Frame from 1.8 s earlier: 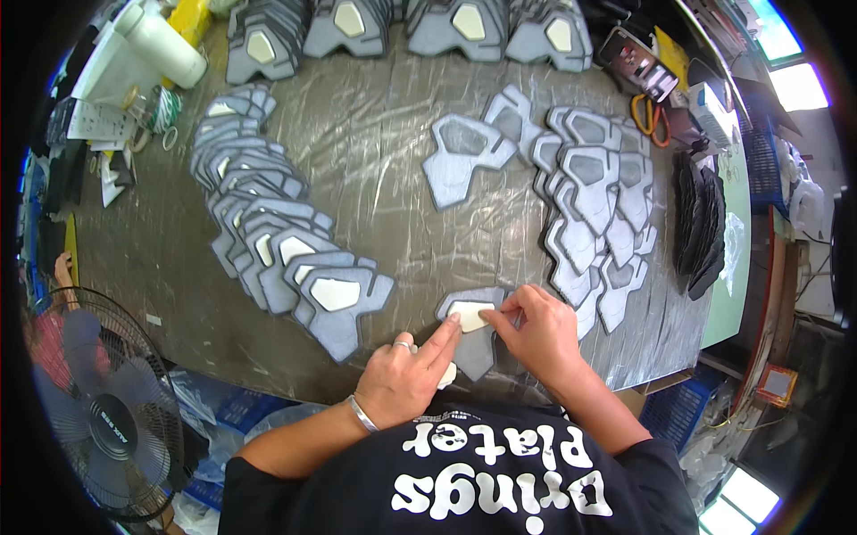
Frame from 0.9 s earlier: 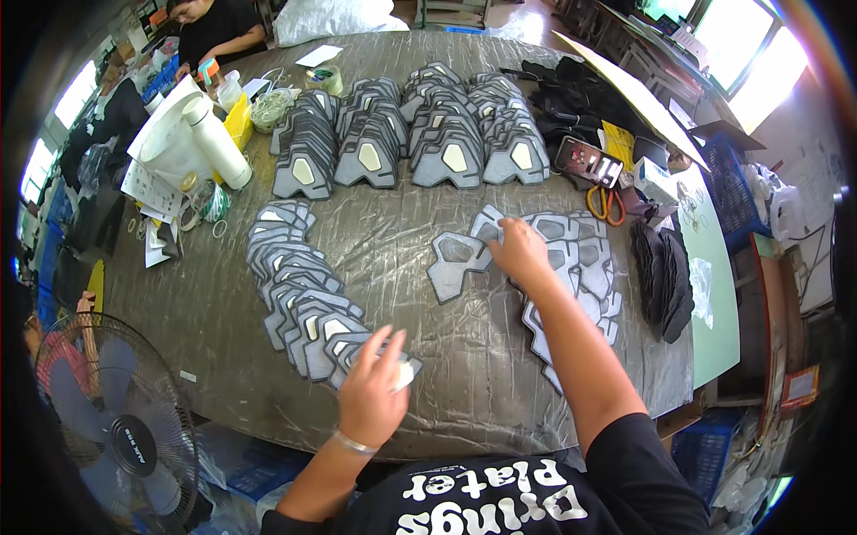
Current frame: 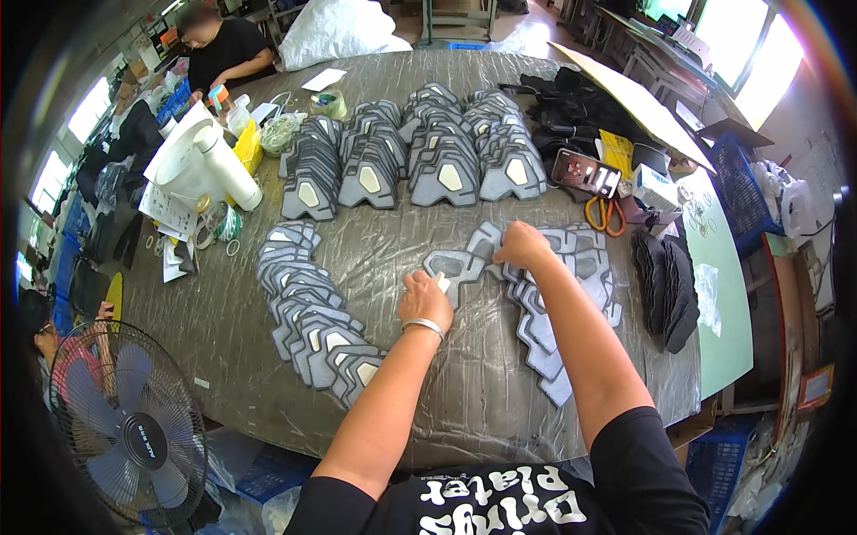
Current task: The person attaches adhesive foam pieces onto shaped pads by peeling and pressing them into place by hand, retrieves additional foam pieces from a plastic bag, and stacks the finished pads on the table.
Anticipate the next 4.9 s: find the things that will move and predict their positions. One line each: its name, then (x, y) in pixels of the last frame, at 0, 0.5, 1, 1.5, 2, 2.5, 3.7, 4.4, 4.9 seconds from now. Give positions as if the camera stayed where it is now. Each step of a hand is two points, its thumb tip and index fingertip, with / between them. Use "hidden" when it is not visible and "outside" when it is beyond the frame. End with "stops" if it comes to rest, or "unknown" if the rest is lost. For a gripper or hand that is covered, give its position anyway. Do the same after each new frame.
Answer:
grey shaped pad: (451, 273) (446, 260) (435, 318) (449, 381) (456, 375) (471, 358) stops
grey shaped pad: (489, 246) (486, 202) (491, 264) (473, 302) stops
stack of cream foam pieces: (441, 282) (429, 263) (437, 280) (414, 380) (428, 427) (397, 407) (430, 397) (459, 403) (462, 400)
cream foam piece: hidden hidden hidden hidden hidden hidden (457, 395) (461, 353) (460, 351)
left hand: (436, 290)/(420, 280) (432, 268)/(418, 237) (439, 285)/(435, 274) (420, 384)/(423, 360) (429, 433)/(436, 407) (391, 406)/(400, 381) (455, 399)/(455, 398) (443, 408)/(455, 380) (445, 401)/(456, 381)
right hand: (500, 255)/(507, 244) (494, 214)/(501, 217) (508, 268)/(515, 267) (488, 330)/(501, 311) (489, 378)/(495, 355) (507, 337)/(505, 327) (471, 399)/(469, 389) (484, 353)/(491, 359) (485, 351)/(493, 356)

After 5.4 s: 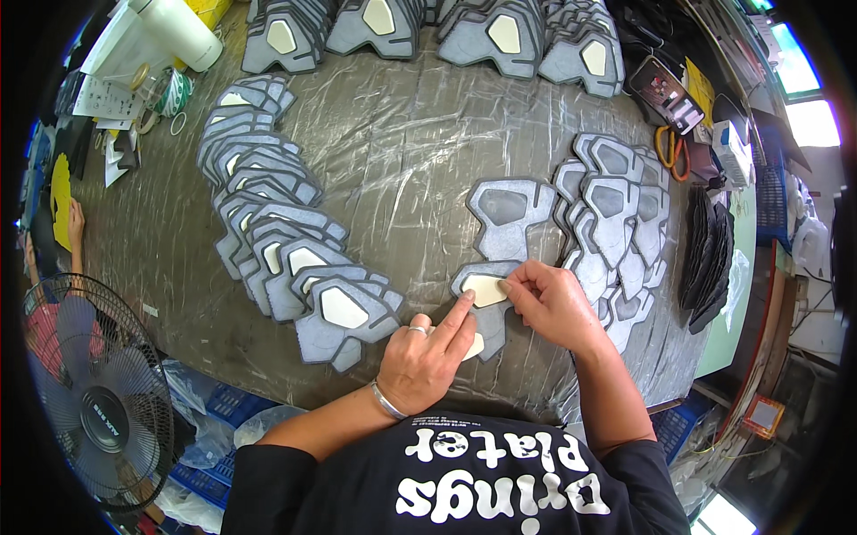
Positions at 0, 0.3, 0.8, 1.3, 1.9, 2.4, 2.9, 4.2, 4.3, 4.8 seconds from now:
grey shaped pad: (487, 301) (487, 301) (490, 301) (376, 342) (347, 333) stops
grey shaped pad: (506, 215) (506, 215) (506, 215) (506, 215) (486, 217) (497, 334) stops
stack of cream foam pieces: (473, 345) (470, 345) (471, 338) (348, 340) (441, 267) (455, 349) (450, 379) (457, 371) stops
cream foam piece: (483, 289) (481, 290) (484, 287) (376, 327) (347, 320) stops
cream foam piece: hidden hidden hidden hidden hidden hidden (514, 372) (491, 325) stops
left hand: (452, 338)/(466, 318) (451, 339)/(466, 321) (454, 334)/(464, 318) (353, 341)/(368, 324) (450, 274)/(454, 260) (471, 338)/(492, 320) (475, 361)/(492, 345) (444, 366)/(465, 337) stops
right hand: (507, 286)/(515, 290) (504, 288)/(515, 295) (504, 287)/(520, 266) (501, 272)/(528, 239) (494, 261)/(509, 250) (525, 357)/(530, 344) (519, 350)/(514, 334) (508, 320)/(510, 324) (510, 320)/(512, 324) (506, 322)/(516, 332)

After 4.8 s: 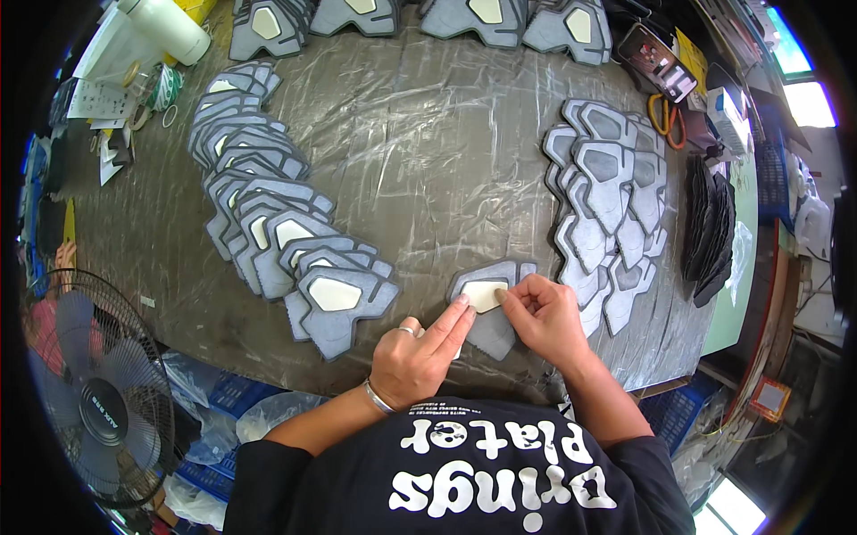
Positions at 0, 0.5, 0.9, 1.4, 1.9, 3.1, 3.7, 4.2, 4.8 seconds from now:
grey shaped pad: (489, 306) (489, 306) (480, 324) (336, 285) (312, 278) stops
grey shaped pad: (604, 178) (604, 178) (604, 178) (604, 178) (595, 172) (639, 116) (491, 285) stops
stack of cream foam pieces: (455, 353) (454, 349) (436, 343) (323, 318) (421, 332) (520, 236) (458, 346) (431, 372) hidden
cream foam piece: (483, 296) (484, 292) (481, 316) (337, 276) (317, 266) stops
cream foam piece: hidden hidden hidden hidden hidden hidden (470, 310) (487, 380) (485, 275)
left hand: (439, 337)/(465, 313) (439, 335)/(467, 312) (435, 335)/(451, 312) (338, 305)/(340, 288) (439, 317)/(445, 301) (524, 235)/(536, 214) (454, 285)/(499, 276) (475, 382)/(486, 376) (450, 315)/(457, 291)
right hand: (501, 294)/(513, 304) (502, 295)/(525, 304) (493, 310)/(508, 279) (457, 299)/(456, 278) (586, 214)/(611, 206) (660, 174)/(650, 181) (501, 313)/(503, 294) (500, 361)/(478, 363) (505, 276)/(506, 288)

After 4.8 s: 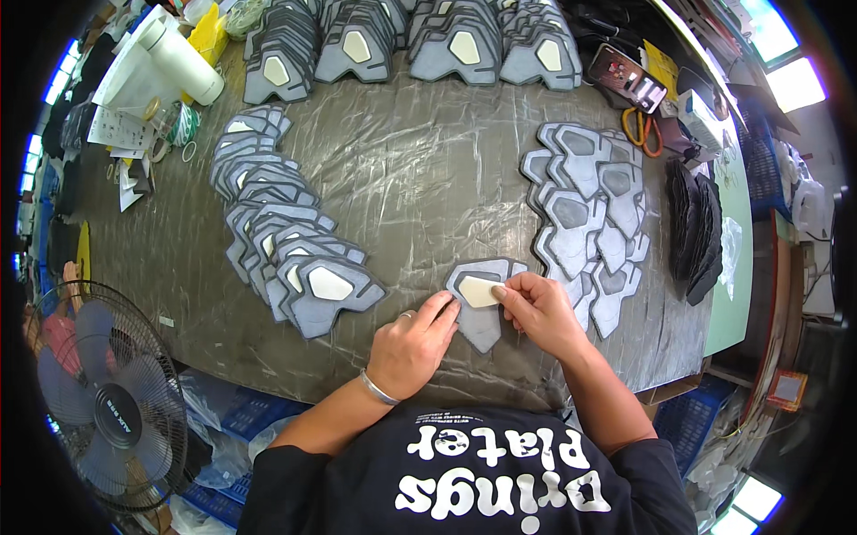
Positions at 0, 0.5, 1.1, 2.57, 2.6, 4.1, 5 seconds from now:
grey shaped pad: (581, 155) (581, 155) (581, 155) (568, 156) (568, 154) (485, 278) (477, 290)
stack of cream foam pieces: hidden hidden hidden hidden hidden (391, 235) (427, 317)
cream foam piece: (479, 290) (476, 287) (476, 287) (325, 291) stops
left hand: (450, 329)/(455, 306) (449, 330)/(457, 306) (441, 331)/(462, 302) (529, 193)/(544, 177) (527, 192)/(543, 177) (388, 177)/(401, 173) (461, 310)/(456, 304)
right hand: (497, 290)/(500, 302) (493, 285)/(502, 299) (492, 287)/(508, 293) (570, 198)/(572, 202) (571, 198)/(573, 201) (510, 326)/(509, 311) (510, 305)/(500, 309)

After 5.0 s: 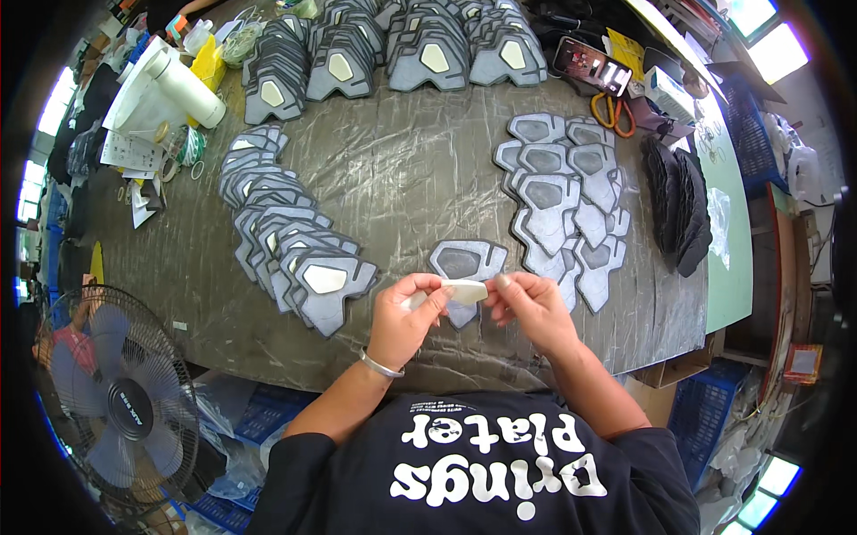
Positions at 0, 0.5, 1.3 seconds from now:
cream foam piece: (463, 290) (480, 278) (463, 272)
left hand: (447, 292)/(443, 288) (456, 312)/(458, 293) (442, 306)/(443, 282)
right hand: (493, 284)/(486, 291) (492, 286)/(481, 284) (478, 266)/(483, 281)

